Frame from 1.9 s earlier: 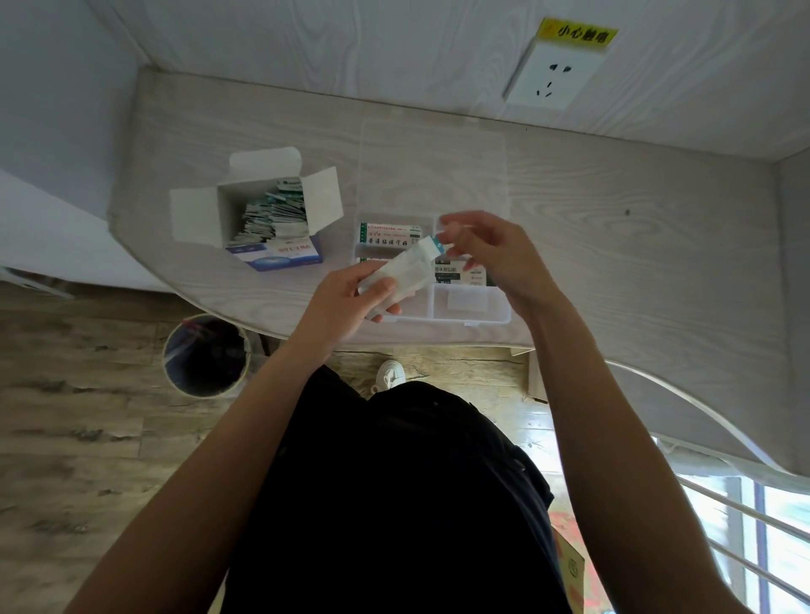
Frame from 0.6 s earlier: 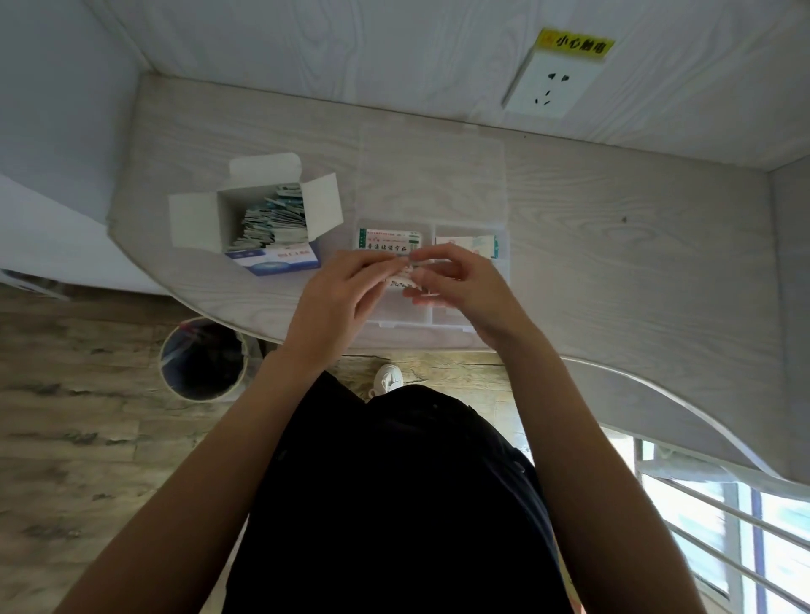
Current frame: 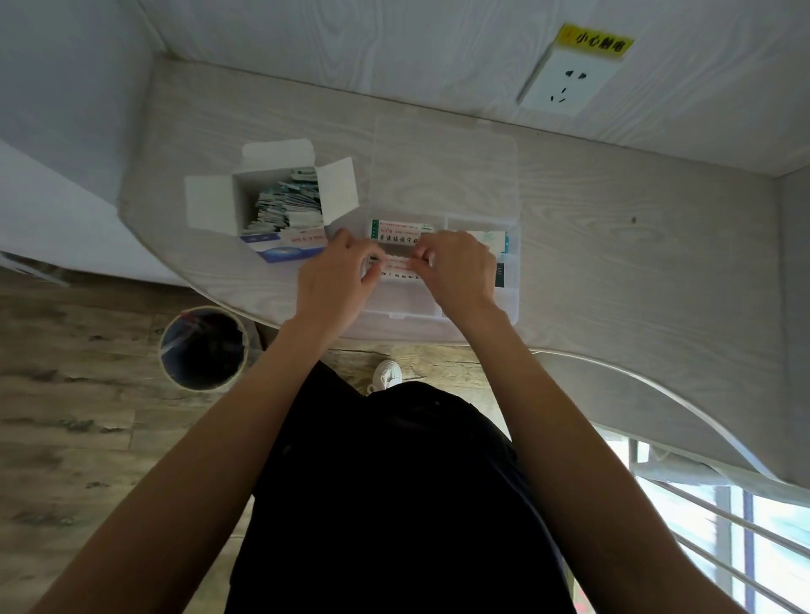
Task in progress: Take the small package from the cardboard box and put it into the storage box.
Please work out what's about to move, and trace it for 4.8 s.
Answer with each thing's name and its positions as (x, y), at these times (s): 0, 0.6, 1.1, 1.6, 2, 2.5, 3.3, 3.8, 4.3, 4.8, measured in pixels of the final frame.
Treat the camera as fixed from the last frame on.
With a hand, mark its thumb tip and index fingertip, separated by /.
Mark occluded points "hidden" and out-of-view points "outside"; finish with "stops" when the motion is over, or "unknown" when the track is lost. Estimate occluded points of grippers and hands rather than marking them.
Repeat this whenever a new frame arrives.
stack of bandage packets: hidden hidden hidden hidden hidden hidden hidden (282, 156) (316, 144) (334, 87)
left hand: (381, 258)/(380, 252) (380, 252)/(377, 239) (400, 253)/(393, 242) (398, 256)/(392, 245) (298, 229)/(284, 197) (287, 243)/(243, 171) (299, 248)/(259, 178) (292, 230)/(249, 151) (321, 170)/(278, 86) (343, 113)/(351, 153)
right hand: (410, 250)/(413, 249) (415, 256)/(420, 254) (490, 229)/(501, 224) (491, 229)/(492, 223) (371, 191)/(366, 178) (287, 221)/(284, 184) (270, 179)/(270, 180) (299, 119)/(296, 120) (355, 125)/(352, 119) (365, 75)/(356, 58)

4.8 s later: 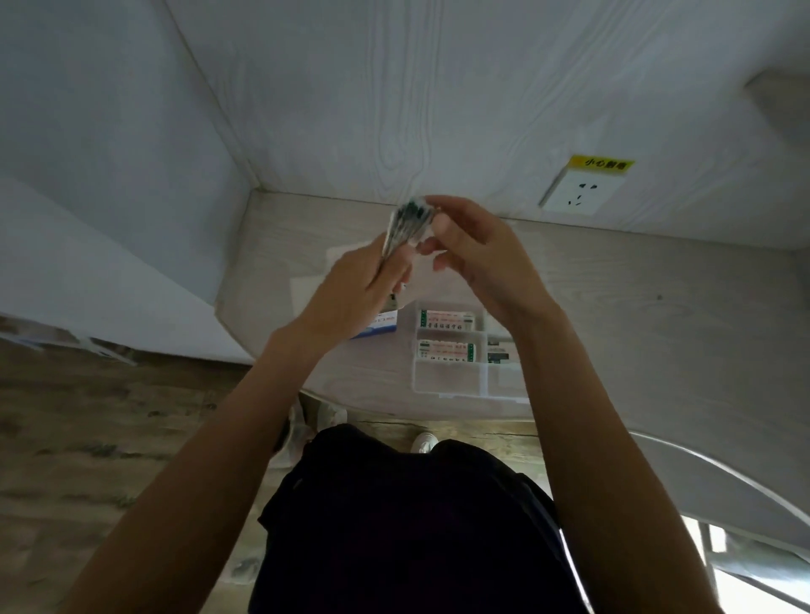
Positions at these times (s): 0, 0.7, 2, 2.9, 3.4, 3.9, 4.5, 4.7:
stack of bandage packets: (405, 228) (452, 332) (417, 355) (424, 343) (433, 344) (426, 346) (374, 357) (377, 355)
white and blue bandage packet: hidden hidden (456, 349) (510, 326) (518, 330) (528, 334) stops
left hand: (412, 245)/(415, 271) (467, 352)/(469, 342) (434, 364)/(433, 360) (431, 353)/(429, 346) (442, 354)/(442, 349) (444, 356)/(444, 358) (385, 355)/(396, 356) (389, 354)/(401, 358)
right hand: (429, 220)/(421, 207) (482, 329)/(483, 321) (447, 365)/(448, 359) (518, 307)/(517, 308) (483, 309)/(485, 306) (448, 345)/(448, 338) (462, 334)/(460, 332) (455, 341)/(458, 339)

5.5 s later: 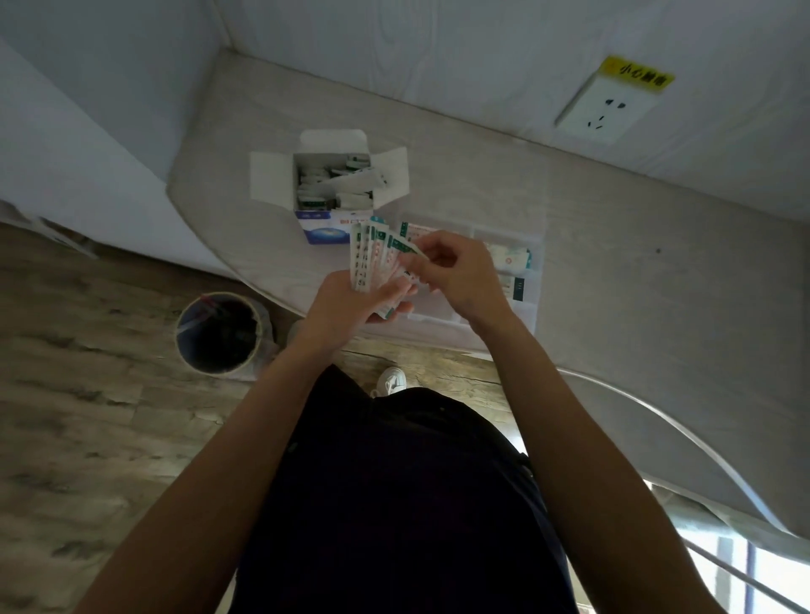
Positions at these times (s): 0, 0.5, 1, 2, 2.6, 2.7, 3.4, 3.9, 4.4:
stack of bandage packets: (377, 261) (375, 259) (343, 245) (356, 251) (359, 253) (356, 252) (357, 252) (352, 251) (360, 249)
few white and green bandage packets: hidden (415, 289) (441, 251) (422, 255) (407, 258) (415, 253) (403, 260) (401, 263) (420, 270)
left hand: (403, 273)/(406, 272) (400, 270)/(397, 272) (362, 249)/(376, 263) (369, 258)/(381, 272) (374, 260)/(383, 271) (371, 261)/(381, 272) (373, 260)/(382, 269) (367, 257)/(378, 264) (377, 251)/(381, 263)
right hand: (403, 259)/(407, 255) (408, 261)/(415, 247) (460, 237)/(464, 238) (442, 253)/(441, 248) (420, 260)/(423, 252) (427, 252)/(428, 248) (430, 265)/(399, 245) (427, 266)/(397, 251) (479, 262)/(480, 260)

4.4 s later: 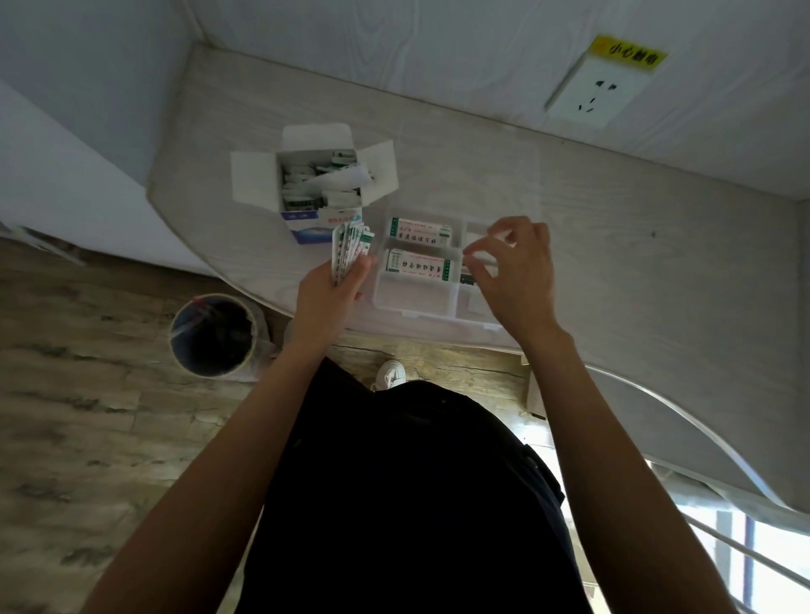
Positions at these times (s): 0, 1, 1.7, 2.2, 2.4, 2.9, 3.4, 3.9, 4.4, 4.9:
stack of bandage packets: (349, 248) (376, 251) (388, 260) (376, 263) (347, 258) (331, 271) (335, 274) (336, 274) (342, 273) (377, 269)
white and green bandage packet: hidden hidden hidden (416, 288) (446, 270) (412, 302) (393, 302) (392, 301) (389, 298) (419, 304)
left hand: (368, 250)/(372, 261) (390, 257)/(384, 243) (390, 252)/(406, 259) (386, 260)/(392, 264) (356, 257)/(368, 257) (341, 265)/(351, 268) (344, 270)/(351, 270) (347, 270)/(352, 281) (354, 268)/(357, 277) (392, 274)/(397, 280)
right hand: (473, 256)/(473, 253) (430, 264)/(431, 253) (409, 246)/(408, 244) (420, 259)/(433, 241) (463, 252)/(464, 241) (425, 286)/(423, 287) (405, 289)/(406, 284) (431, 321)/(421, 311) (435, 307)/(413, 300) (409, 271)/(415, 250)

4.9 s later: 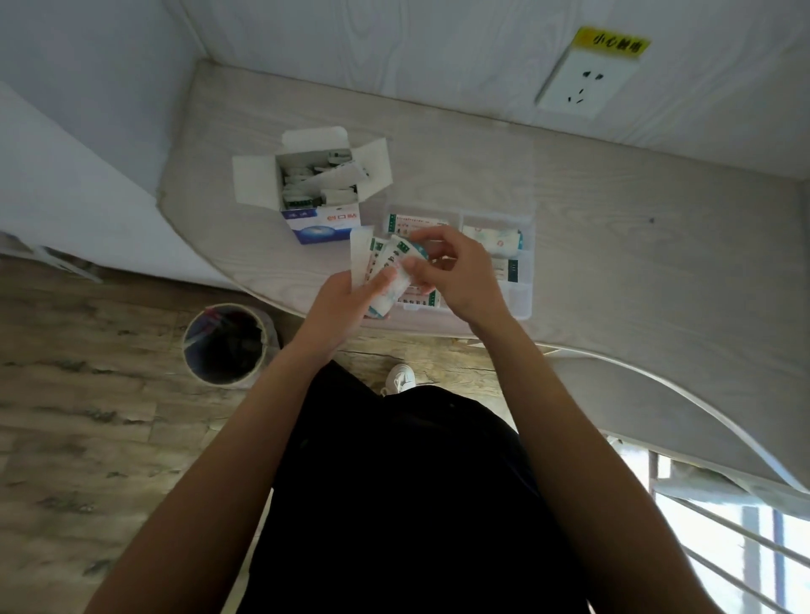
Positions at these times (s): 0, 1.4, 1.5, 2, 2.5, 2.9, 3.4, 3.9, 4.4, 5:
stack of bandage packets: (375, 262) (398, 249) (398, 248) (399, 248) (410, 258) (402, 265) (385, 259) (341, 251) (347, 263) (349, 264)
white and blue bandage packet: (397, 279) (482, 238) (481, 239) (480, 239) (494, 238) stops
white and green bandage packet: hidden hidden hidden hidden (433, 276) (420, 285) (406, 280) (433, 258) (399, 289) (394, 292)
left hand: (390, 266)/(395, 272) (404, 248)/(412, 252) (404, 249)/(413, 254) (405, 250)/(414, 254) (421, 257)/(433, 266) (424, 268)/(414, 293) (396, 260)/(404, 267) (347, 244)/(363, 253) (355, 259)/(370, 272) (362, 252)/(372, 278)
right hand: (407, 263)/(412, 242) (489, 227)/(493, 223) (488, 227)/(493, 219) (482, 225)/(486, 217) (435, 261)/(444, 244) (424, 256)/(434, 253) (414, 256)/(421, 252) (450, 255)/(448, 245) (418, 282)/(416, 282) (411, 277)/(405, 276)

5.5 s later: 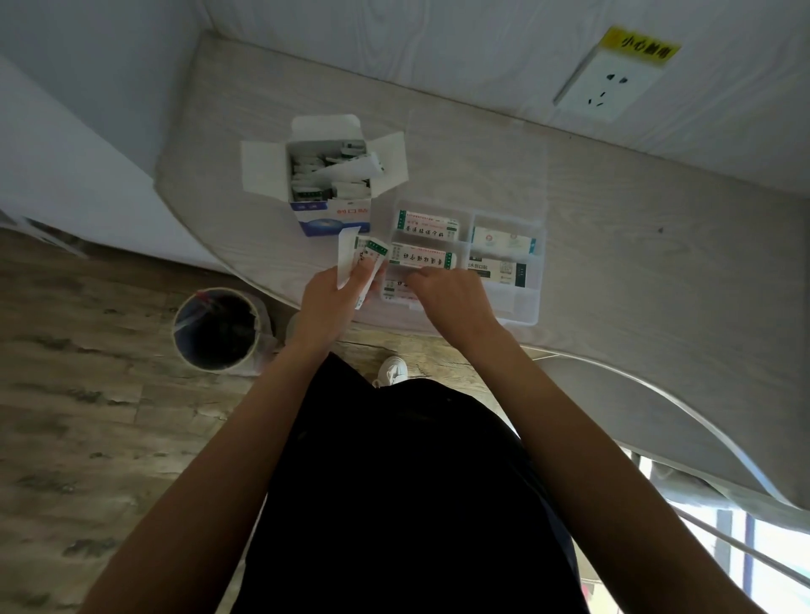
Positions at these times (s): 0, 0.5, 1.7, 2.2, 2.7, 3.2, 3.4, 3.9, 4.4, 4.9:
stack of bandage packets: (361, 262) (390, 272) (390, 289) (369, 265) (366, 254) (365, 250) (369, 251) (370, 258) stops
few white and green bandage packets: hidden hidden (408, 307) (418, 286) (431, 273) (424, 280) (420, 277) (423, 280) (417, 289) (409, 285)
left hand: (373, 253)/(378, 278) (407, 277)/(406, 284) (405, 279)/(408, 288) (388, 265)/(387, 297) (351, 249)/(373, 268) (353, 247)/(375, 263) (355, 248)/(377, 265) (358, 255)/(378, 274) stops
right hand: (430, 295)/(418, 290) (410, 271)/(413, 252) (419, 290)/(418, 259) (441, 267)/(440, 269) (457, 265)/(463, 273) (446, 273)/(452, 288) (441, 264)/(447, 281) (429, 273)/(438, 262) (423, 284)/(425, 265) (421, 281)/(427, 268)

